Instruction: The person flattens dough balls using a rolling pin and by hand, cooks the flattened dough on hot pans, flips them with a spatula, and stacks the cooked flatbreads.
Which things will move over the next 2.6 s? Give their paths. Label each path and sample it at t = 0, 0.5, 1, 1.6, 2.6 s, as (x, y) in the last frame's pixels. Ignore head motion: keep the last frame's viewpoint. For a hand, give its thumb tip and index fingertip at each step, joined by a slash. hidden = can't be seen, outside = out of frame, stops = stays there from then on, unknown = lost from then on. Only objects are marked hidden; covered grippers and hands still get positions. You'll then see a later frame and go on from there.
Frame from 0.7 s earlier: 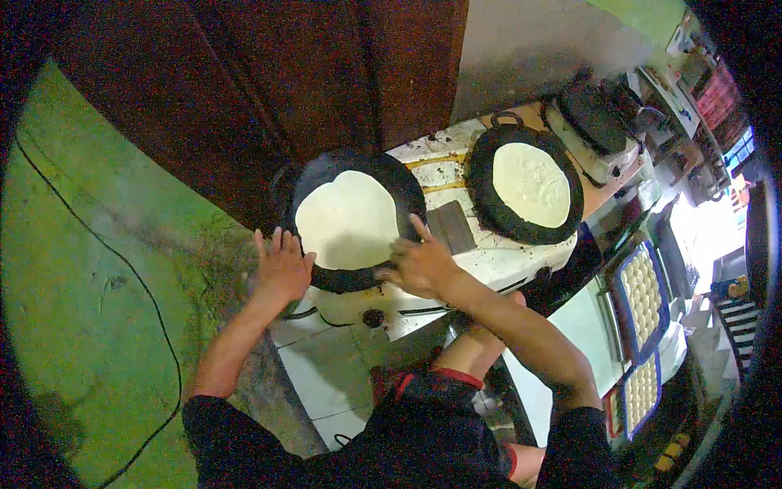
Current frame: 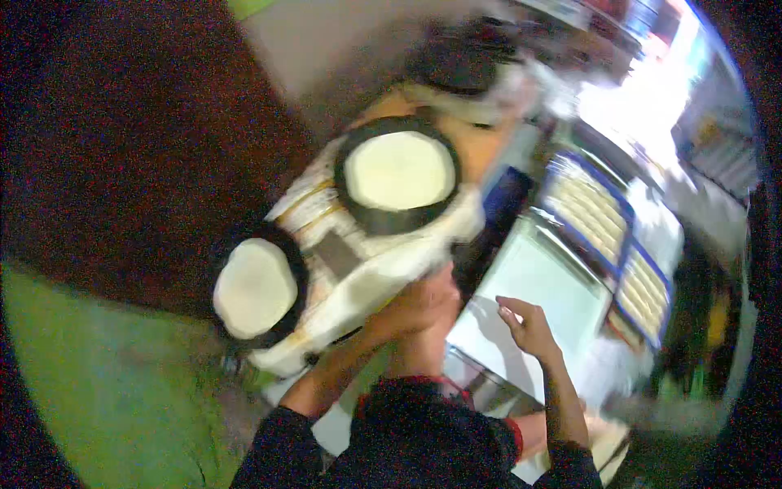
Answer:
dough ball: hidden (623, 221) (608, 217) (534, 322) (531, 325)
clear plastic sheet: (533, 306) (592, 244) (559, 240) (577, 247) (534, 323)
left hand: (449, 294)/(444, 269) (522, 216)/(509, 229) (502, 269)/(497, 245) (556, 221)/(551, 217) (485, 355)/(490, 347)
right hand: (498, 311)/(495, 301) (633, 260)/(626, 260) (602, 216)/(609, 217) (532, 318)/(539, 300) (599, 305)/(607, 290)

